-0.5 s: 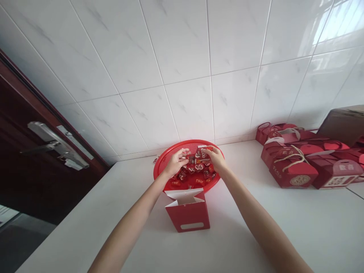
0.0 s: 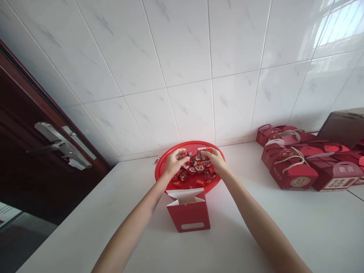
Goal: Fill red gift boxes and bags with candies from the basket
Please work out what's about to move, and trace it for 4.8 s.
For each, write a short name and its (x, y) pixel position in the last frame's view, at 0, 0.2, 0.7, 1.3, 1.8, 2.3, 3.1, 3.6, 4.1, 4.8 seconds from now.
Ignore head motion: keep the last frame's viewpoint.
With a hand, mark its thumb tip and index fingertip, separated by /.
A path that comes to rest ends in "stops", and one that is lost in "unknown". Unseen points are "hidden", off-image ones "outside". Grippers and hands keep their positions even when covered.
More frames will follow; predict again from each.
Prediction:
handful of red wrapped candies: (200, 159) (198, 161) (200, 161) (197, 154) (187, 185) (189, 193) (191, 228) stops
left hand: (190, 158)/(187, 152) (193, 159)/(189, 157) (194, 161)/(197, 161) (166, 188)/(170, 193) (186, 197)/(186, 184) (187, 200)/(190, 185) (186, 198)/(187, 182) (184, 194)/(186, 181) (181, 190)/(185, 181) (181, 197)/(184, 190)
right hand: (201, 151)/(202, 151) (197, 156)/(198, 156) (197, 154)/(198, 157) (197, 151)/(196, 151) (189, 182)/(186, 185) (186, 193)/(183, 200) (187, 183)/(183, 186) (187, 178)/(185, 179) (200, 197)/(196, 167) (197, 195)/(194, 183)

